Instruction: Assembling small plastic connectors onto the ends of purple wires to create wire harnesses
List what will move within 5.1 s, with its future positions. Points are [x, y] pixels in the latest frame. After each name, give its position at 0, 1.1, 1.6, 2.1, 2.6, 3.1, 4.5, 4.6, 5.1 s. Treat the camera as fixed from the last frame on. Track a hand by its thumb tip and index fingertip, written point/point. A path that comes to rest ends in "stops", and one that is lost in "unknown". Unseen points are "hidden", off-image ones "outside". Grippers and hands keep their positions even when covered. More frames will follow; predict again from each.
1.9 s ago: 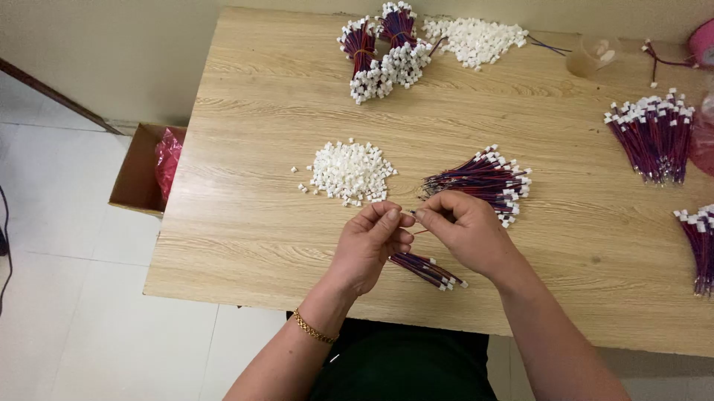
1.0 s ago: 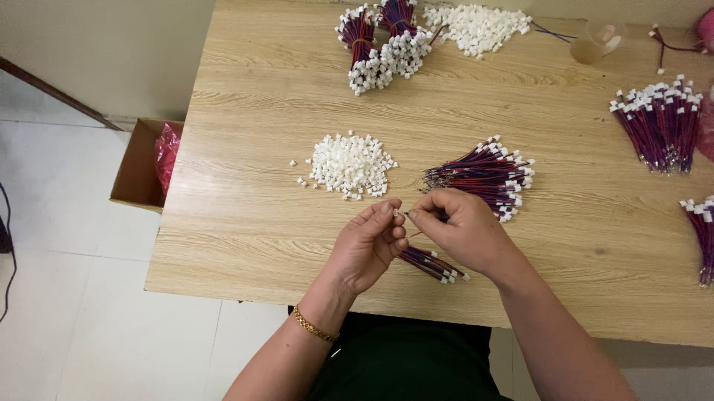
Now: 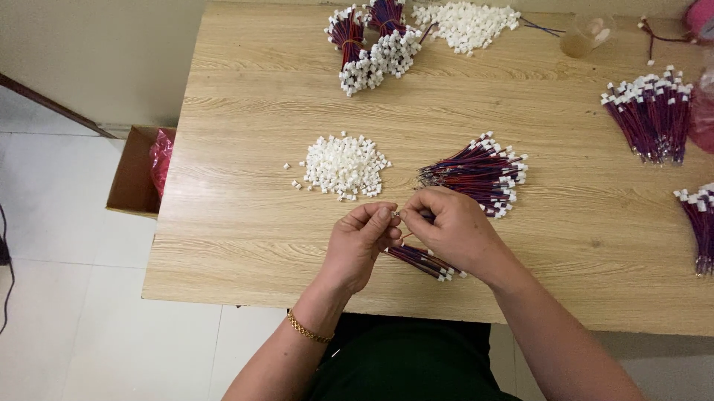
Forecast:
purple and red wire pair with white plug: [417, 221] [407, 223] [404, 222] [402, 218] [403, 220] [403, 229] [405, 260] stops
small white plastic connector: [394, 214] [392, 215] [383, 209] [382, 209] [383, 212] [379, 228] hidden hidden [375, 252]
left hand: [387, 210]/[394, 208] [385, 213]/[392, 212] [375, 204]/[385, 203] [377, 206]/[381, 197] [377, 209]/[380, 200] [379, 225]/[381, 220] [429, 220]/[430, 202] [426, 219]/[434, 217] [381, 215]/[385, 221]
right hand: [404, 210]/[410, 218] [397, 219]/[399, 222] [390, 221]/[388, 218] [399, 215]/[404, 217] [396, 211]/[403, 218] [405, 230]/[405, 219] [436, 209]/[433, 192] [432, 213]/[430, 194] [468, 192]/[464, 174]

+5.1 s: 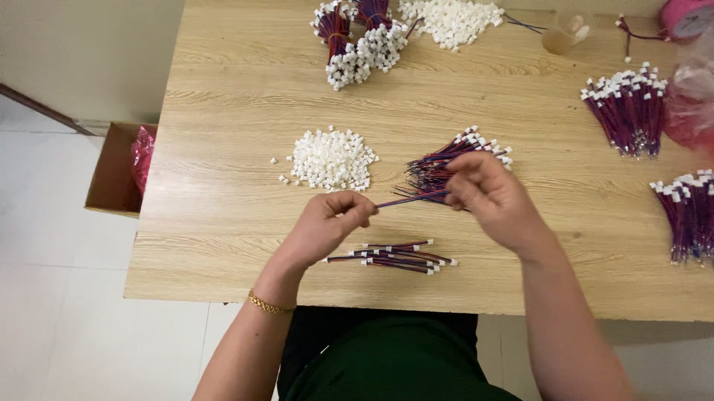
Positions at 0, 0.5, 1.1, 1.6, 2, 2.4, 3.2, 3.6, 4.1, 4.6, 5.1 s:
purple and red wire pair with white plug: [411, 199] [394, 209] [404, 210] [400, 207] [388, 235] [397, 231] [404, 220] [404, 222] [403, 233] [411, 235] [410, 234]
small white plastic connector: hidden hidden hidden hidden hidden hidden hidden [368, 209] [375, 226] [384, 231] [386, 229]
left hand: [370, 208]/[374, 214] [383, 213]/[384, 217] [374, 205]/[379, 207] [374, 208]/[380, 209] [372, 236]/[373, 236] [336, 208]/[335, 198] [347, 201]/[345, 194] [368, 213]/[372, 201] [369, 228]/[375, 218] [378, 233]/[383, 223] [379, 231]/[385, 222]
right hand: [456, 184]/[452, 167] [395, 205]/[393, 203] [399, 211]/[396, 213] [394, 201]/[391, 202] [383, 235]/[382, 232] [386, 234]/[388, 235] [392, 226]/[393, 226] [389, 224]/[393, 224] [394, 234]/[396, 235] [396, 240]/[401, 242] [396, 238]/[401, 238]

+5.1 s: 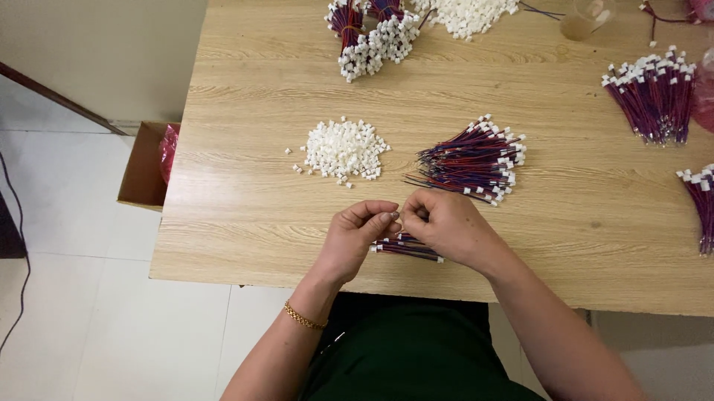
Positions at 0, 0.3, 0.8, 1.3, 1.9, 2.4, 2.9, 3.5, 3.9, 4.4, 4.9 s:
purple and red wire pair with white plug: [417, 218] [414, 218] [400, 213] [400, 211] [400, 215] [399, 222] [402, 218] [393, 212] stops
small white plastic connector: [395, 215] [389, 213] [380, 211] [380, 210] [383, 213] [377, 216] [371, 219] hidden hidden hidden hidden
purple and red wire pair with white plug: hidden hidden hidden hidden hidden hidden [444, 186] [424, 171] [405, 209] [372, 206] [383, 208]
purple and red wire pair with white plug: hidden hidden hidden hidden hidden hidden [433, 183] [406, 188] [406, 188] [432, 205] [443, 186]
left hand: [388, 216]/[393, 208] [391, 221]/[396, 212] [376, 211]/[382, 204] [377, 212]/[383, 203] [378, 215]/[383, 208] [381, 222]/[386, 215] [371, 221]/[374, 210] [386, 207]/[384, 181] [413, 218]/[414, 198] [369, 207]/[380, 202] [381, 208]/[387, 210]
right hand: [403, 221]/[408, 222] [399, 221]/[405, 224] [389, 219]/[387, 217] [393, 214]/[400, 216] [388, 213]/[395, 216] [387, 222]/[393, 223] [461, 195]/[468, 184] [452, 187]/[453, 174] [414, 211]/[408, 195] [451, 234]/[460, 219] [440, 196]/[436, 187]

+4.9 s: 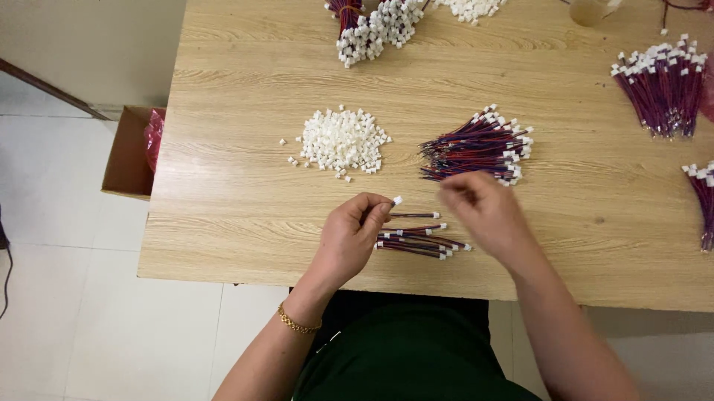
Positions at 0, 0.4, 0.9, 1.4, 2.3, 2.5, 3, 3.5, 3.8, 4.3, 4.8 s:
purple and red wire pair with white plug: [387, 206] [396, 210] [409, 208] [397, 221] [397, 215] [396, 219] [410, 206] [405, 210] stops
left hand: [385, 206]/[391, 207] [396, 213]/[403, 220] [372, 218]/[376, 227] [388, 224]/[389, 225] [380, 219]/[383, 221] [377, 218]/[379, 222] [349, 176]/[352, 178] [374, 207]/[373, 200] [376, 209]/[374, 202] [380, 214]/[381, 204] [380, 214]/[382, 205]
right hand: [447, 193]/[442, 183] [404, 209]/[401, 201] [444, 193]/[444, 184] [402, 231]/[401, 229] [394, 217]/[393, 211] [389, 221]/[390, 220] [399, 209]/[399, 211] [398, 218]/[398, 217] stops

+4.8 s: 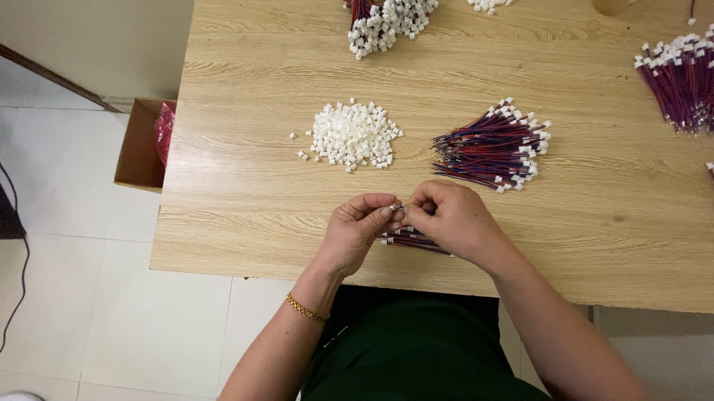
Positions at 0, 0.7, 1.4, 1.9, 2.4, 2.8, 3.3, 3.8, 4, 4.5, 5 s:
purple and red wire pair with white plug: [421, 209] [419, 212] [415, 205] [417, 207] [413, 209] [416, 210] [421, 219] [418, 221] [416, 222] stops
small white plastic connector: [394, 207] [392, 205] [391, 202] [393, 203] [386, 205] [381, 207] hidden hidden hidden [386, 232] hidden
purple and red wire pair with white plug: [466, 179] [466, 179] [466, 179] [466, 179] [466, 179] [465, 178] [465, 181] [437, 200] [424, 212] [417, 201] [410, 205]
left hand: [390, 210]/[392, 201] [394, 214]/[398, 206] [387, 206]/[392, 196] [390, 207]/[393, 199] [388, 210]/[392, 202] [380, 209]/[386, 200] [403, 234]/[409, 221] [436, 215]/[438, 177] [426, 216]/[427, 208] [381, 204]/[387, 205] [391, 202]/[390, 190]
right hand: [409, 213]/[414, 214] [405, 214]/[411, 217] [402, 209]/[411, 212] [405, 205]/[412, 212] [400, 208]/[404, 212] [486, 193]/[491, 187] [488, 196]/[494, 193] [441, 211]/[451, 197] [428, 217]/[432, 200] [449, 199]/[451, 180] [411, 205]/[405, 203]

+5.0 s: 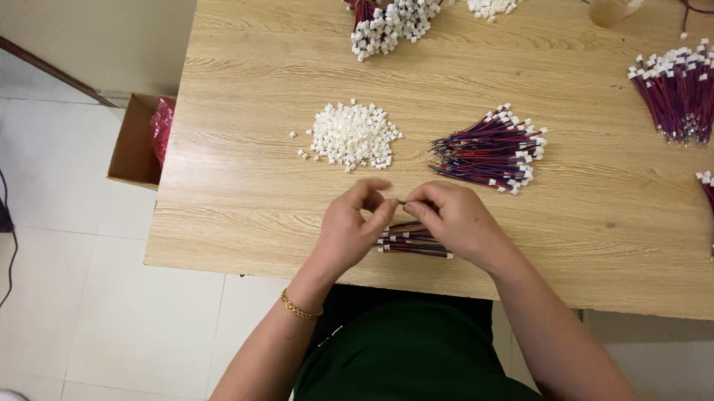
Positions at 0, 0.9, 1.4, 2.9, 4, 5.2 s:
left hand: [391, 202]/[390, 189] [402, 194]/[404, 201] [399, 194]/[401, 201] [385, 196]/[392, 194] [378, 192]/[384, 195] [378, 197]/[392, 204]

